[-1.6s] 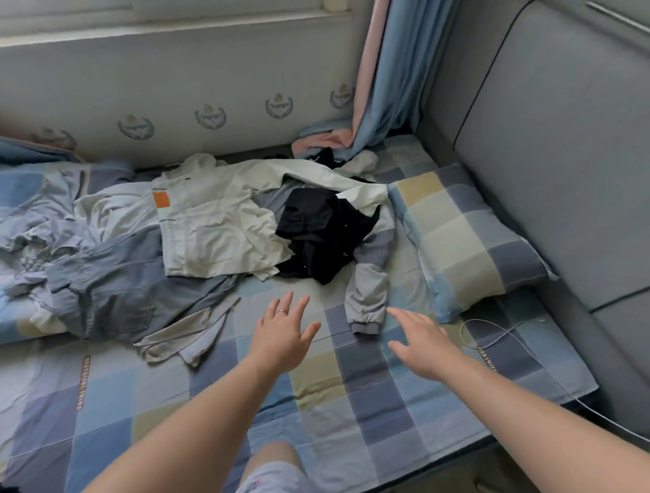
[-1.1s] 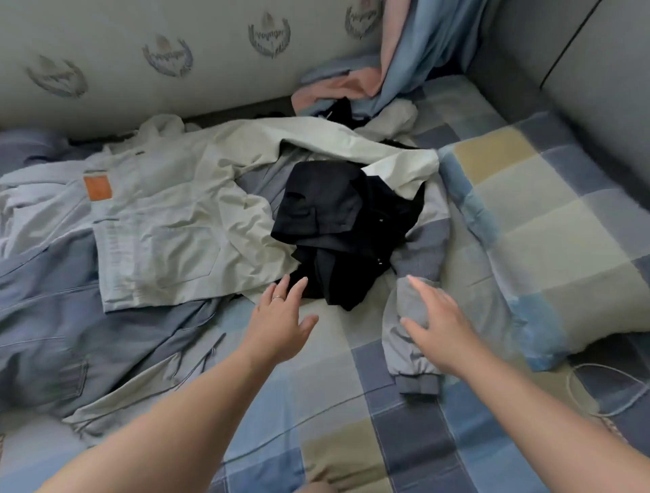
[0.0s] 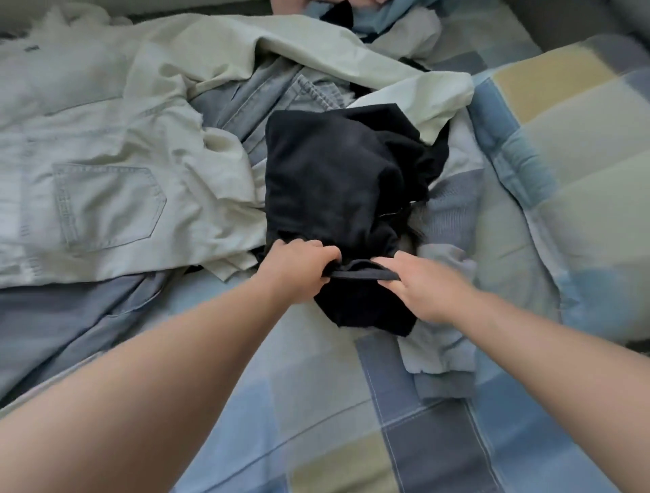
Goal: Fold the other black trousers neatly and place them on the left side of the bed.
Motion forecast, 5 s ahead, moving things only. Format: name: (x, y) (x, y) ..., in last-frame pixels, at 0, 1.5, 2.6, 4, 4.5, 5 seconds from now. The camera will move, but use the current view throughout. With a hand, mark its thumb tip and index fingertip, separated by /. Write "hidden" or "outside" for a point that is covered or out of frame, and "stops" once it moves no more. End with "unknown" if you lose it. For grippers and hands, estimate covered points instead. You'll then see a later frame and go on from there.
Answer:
black trousers: (340, 203) (376, 412) (455, 473) hidden hidden hidden
left hand: (329, 271)/(339, 255) (336, 397)/(304, 383) outside/(422, 464) unknown
right hand: (377, 274)/(366, 259) (426, 377)/(429, 364) (500, 405)/(492, 407) unknown

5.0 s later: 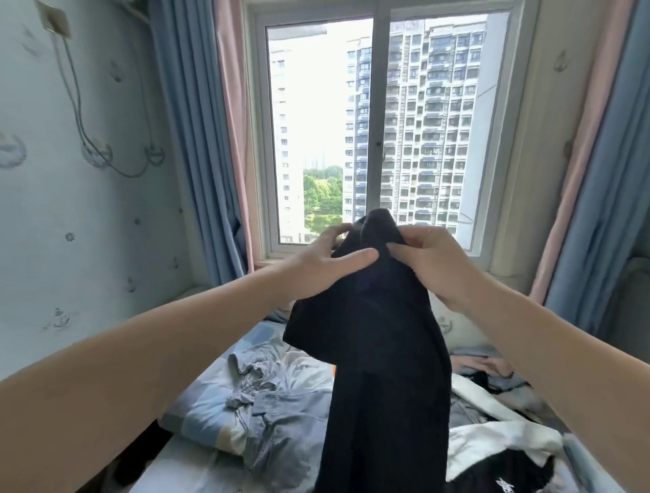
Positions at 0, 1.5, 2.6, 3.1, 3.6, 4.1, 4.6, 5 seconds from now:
black trousers: (384, 346) (410, 370) (442, 477) (488, 487) outside outside outside outside
left hand: (383, 249)/(359, 225) (391, 332)/(395, 331) (392, 458)/(394, 432) (461, 383)/(468, 386) (470, 387)/(457, 393) (535, 482)/(529, 481) (548, 390)/(551, 413) outside/(554, 427)
right hand: (387, 248)/(373, 242) (389, 213)/(391, 211) (427, 369)/(420, 364) (526, 410)/(561, 353) (544, 444)/(530, 438) (597, 430)/(583, 426) outside/(528, 469) (577, 419)/(560, 429)

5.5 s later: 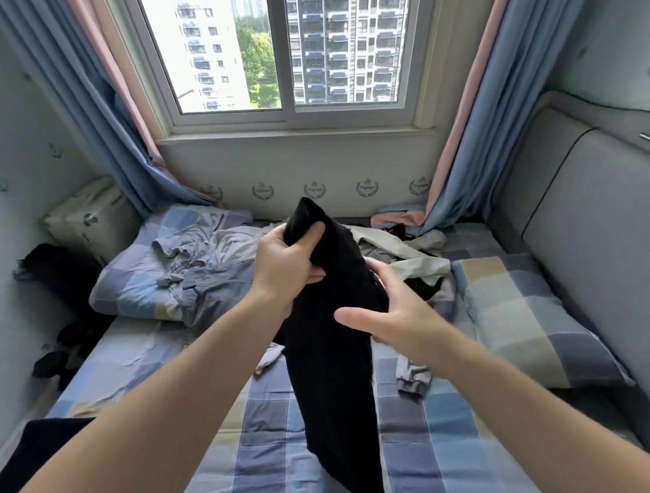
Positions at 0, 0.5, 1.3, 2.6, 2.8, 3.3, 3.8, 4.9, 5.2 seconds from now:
black trousers: (330, 341) (353, 321) (353, 335) (336, 309) (331, 317) (315, 255) (302, 142) (308, 119) (316, 133)
left hand: (323, 223)/(322, 233) (336, 248)/(321, 215) (303, 249)/(288, 219) (196, 250)/(202, 250) (207, 263)/(215, 261) (187, 165)/(184, 151) outside outside outside
right hand: (338, 308)/(348, 262) (382, 221)/(371, 216) (391, 272)/(384, 277) (472, 224)/(463, 219) (455, 228)/(431, 223) (422, 166)/(421, 151) outside outside outside

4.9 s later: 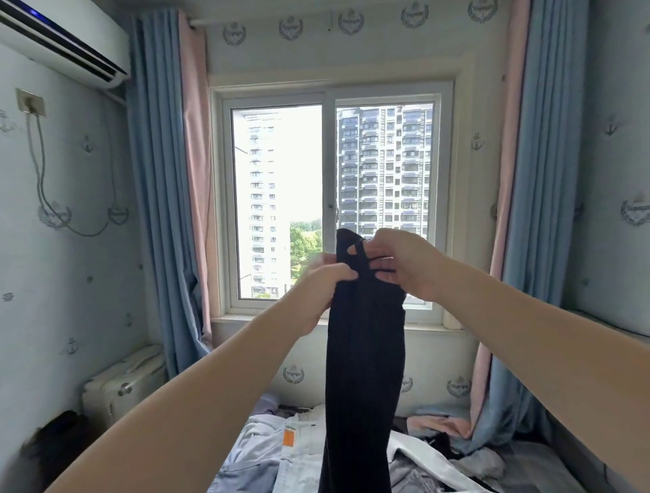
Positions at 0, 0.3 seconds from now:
left hand: (353, 274)/(350, 265) (369, 291)/(360, 271)

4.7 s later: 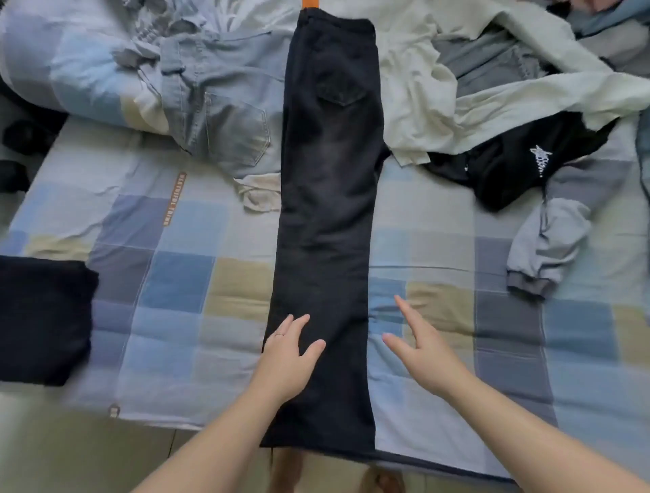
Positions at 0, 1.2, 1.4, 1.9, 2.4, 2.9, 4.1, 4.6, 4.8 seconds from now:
black trousers: (327, 224) (305, 338) (301, 346) (254, 413) outside outside (329, 316) stops
left hand: (320, 339)/(307, 311) (260, 433)/(254, 427) (258, 448)/(262, 455) outside outside outside (291, 217)/(296, 226) (298, 261)/(301, 259) (287, 326)/(276, 315)
right hand: (384, 332)/(394, 294) (346, 431)/(348, 431) (349, 448)/(350, 448) outside outside outside (394, 225)/(387, 233) (362, 260)/(361, 256) (370, 318)/(370, 308)

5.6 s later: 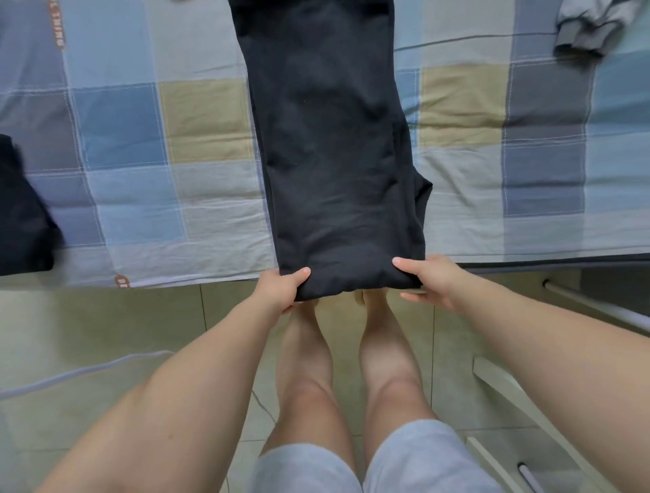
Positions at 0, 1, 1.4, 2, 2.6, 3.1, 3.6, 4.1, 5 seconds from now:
black trousers: (335, 147) (334, 62) (328, 90) (334, 93) (321, 147) outside outside outside outside
left hand: (308, 267)/(301, 271) outside/(264, 3) (312, 90)/(296, 52) (295, 85)/(248, 82) (229, 122)/(239, 161) outside outside outside outside
right hand: (391, 263)/(394, 263) outside (340, 80)/(351, 41) (376, 76)/(402, 66) (378, 96)/(379, 103) unknown

